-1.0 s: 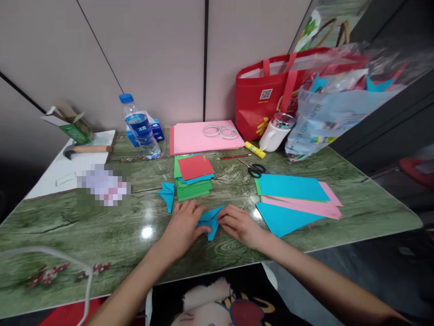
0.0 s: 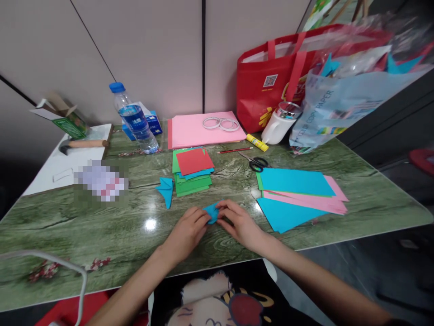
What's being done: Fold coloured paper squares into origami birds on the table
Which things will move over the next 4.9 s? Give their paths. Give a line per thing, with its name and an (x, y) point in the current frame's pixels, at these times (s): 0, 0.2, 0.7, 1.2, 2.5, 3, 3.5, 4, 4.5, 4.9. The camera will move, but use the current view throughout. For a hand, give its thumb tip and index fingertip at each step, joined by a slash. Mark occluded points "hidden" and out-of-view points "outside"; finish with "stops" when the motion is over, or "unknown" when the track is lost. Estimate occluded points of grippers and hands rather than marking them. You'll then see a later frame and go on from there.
blue folded origami paper: (212, 213) (212, 211) (210, 210) (207, 207) (206, 212) (206, 212) (208, 209) (205, 184) (197, 177) (199, 185)
left hand: (209, 224)/(215, 222) (211, 220)/(213, 219) (209, 216)/(212, 209) (209, 214)/(207, 197) (191, 214)/(189, 201) (191, 214)/(193, 202) (202, 215)/(200, 201) (201, 198)/(206, 199) (194, 196)/(202, 194) (200, 194)/(199, 191)
right hand: (220, 221)/(217, 222) (220, 218)/(216, 220) (219, 216)/(217, 211) (216, 212)/(215, 213) (221, 232)/(214, 230) unknown

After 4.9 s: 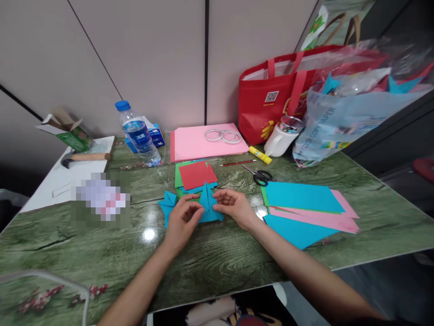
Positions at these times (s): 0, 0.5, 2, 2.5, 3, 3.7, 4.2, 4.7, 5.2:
blue folded origami paper: (207, 206) (207, 213) (207, 215) (208, 215) (208, 216) (210, 219) (212, 222) (208, 228) (206, 235)
left hand: (206, 213)/(205, 209) (205, 211)/(199, 199) (204, 215)/(206, 201) (203, 213)/(205, 201) (205, 215)/(209, 202) (205, 217)/(215, 205) (206, 218)/(212, 206) (212, 218)/(209, 220) (215, 224)/(208, 230)
right hand: (213, 209)/(214, 198) (211, 206)/(211, 201) (209, 210)/(209, 205) (211, 208)/(211, 208) (209, 210)/(211, 209) (213, 208)/(213, 209) (213, 207)/(214, 210) (208, 213)/(211, 210) (207, 214)/(212, 213)

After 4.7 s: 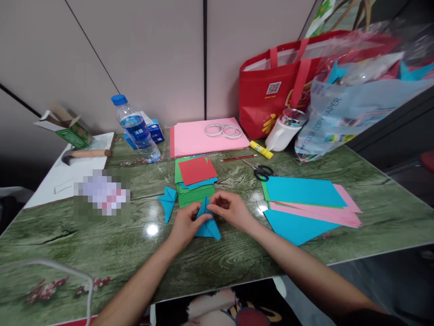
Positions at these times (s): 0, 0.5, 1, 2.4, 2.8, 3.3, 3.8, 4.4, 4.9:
blue folded origami paper: (207, 223) (205, 230) (208, 234) (211, 218) (211, 220) (209, 219) (207, 219) (203, 222) (207, 223)
left hand: (212, 213)/(209, 215) (215, 219)/(208, 225) (219, 222)/(215, 226) (208, 209)/(204, 202) (207, 211)/(206, 203) (205, 212)/(208, 206) (205, 213)/(208, 205) (204, 210)/(203, 197) (207, 210)/(208, 210)
right hand: (207, 208)/(211, 205) (206, 209)/(211, 208) (207, 204)/(211, 209) (212, 201)/(215, 197) (211, 202)/(213, 197) (211, 201)/(212, 197) (208, 203)/(208, 198) (207, 205)/(205, 204) (210, 202)/(214, 198)

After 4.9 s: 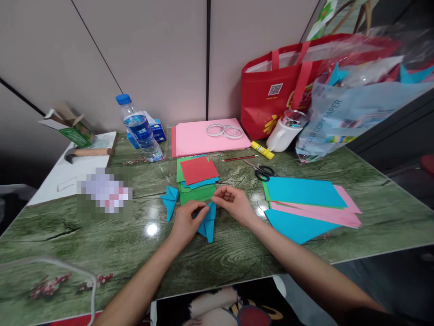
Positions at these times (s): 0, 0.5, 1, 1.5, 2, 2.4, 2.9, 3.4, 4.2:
blue folded origami paper: (208, 222) (210, 230) (205, 220) (206, 206) (207, 193) (206, 194) (203, 203) (211, 211) (210, 202)
left hand: (209, 209)/(209, 209) (216, 215)/(207, 220) (212, 209)/(204, 209) (205, 204)/(200, 199) (199, 207)/(206, 200) (201, 204)/(202, 203) stops
right hand: (211, 201)/(215, 197) (209, 207)/(216, 197) (210, 208)/(208, 208) (214, 201)/(213, 195) (217, 196)/(218, 191) (216, 194)/(214, 196) (212, 207)/(206, 203) (217, 210)/(207, 202) (216, 206)/(215, 196)

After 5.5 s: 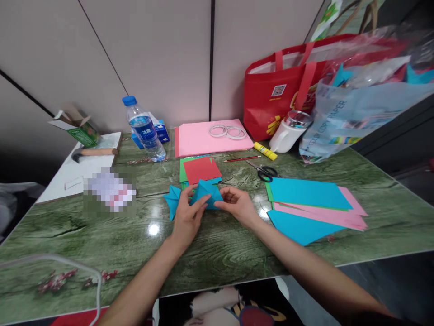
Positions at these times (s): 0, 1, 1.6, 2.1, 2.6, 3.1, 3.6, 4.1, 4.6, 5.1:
left hand: (204, 204)/(211, 197) (209, 208)/(213, 201) (207, 206)/(210, 204) (207, 207)/(210, 206) (206, 207)/(209, 206) (208, 209)/(211, 203) (208, 209)/(213, 207) (203, 206)/(205, 201) (202, 207)/(208, 206) (208, 204)/(207, 205)
right hand: (214, 205)/(219, 198) (216, 198)/(218, 197) (212, 209)/(217, 200) (214, 207)/(208, 202) (215, 206)/(210, 199) (216, 205)/(210, 199) (216, 207)/(208, 201) (216, 207)/(208, 204) (214, 203)/(211, 191) (214, 201)/(217, 194)

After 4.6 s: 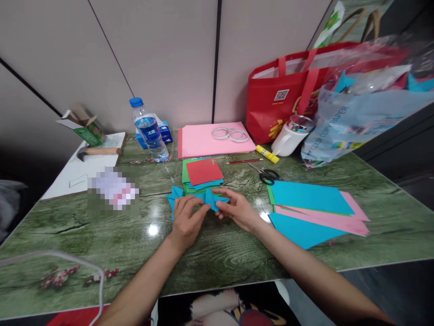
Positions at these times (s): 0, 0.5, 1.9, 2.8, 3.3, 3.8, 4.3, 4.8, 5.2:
blue folded origami paper: (212, 200) (214, 189) (213, 191) (213, 191) (209, 193) (212, 193) (214, 195) (218, 201) (218, 200)
left hand: (204, 207)/(210, 206) (210, 204)/(209, 205) (206, 202)/(206, 201) (207, 203)/(206, 203) (206, 200)/(202, 198) (205, 202)/(206, 203) (205, 204)/(207, 203) (204, 211)/(213, 212) (205, 215)/(213, 213)
right hand: (217, 203)/(214, 192) (216, 202)/(219, 195) (214, 204)/(222, 200) (214, 204)/(215, 201) (215, 204)/(216, 201) (217, 205)/(222, 195) (222, 204)/(226, 197) (227, 207)/(219, 197) (225, 207)/(221, 203)

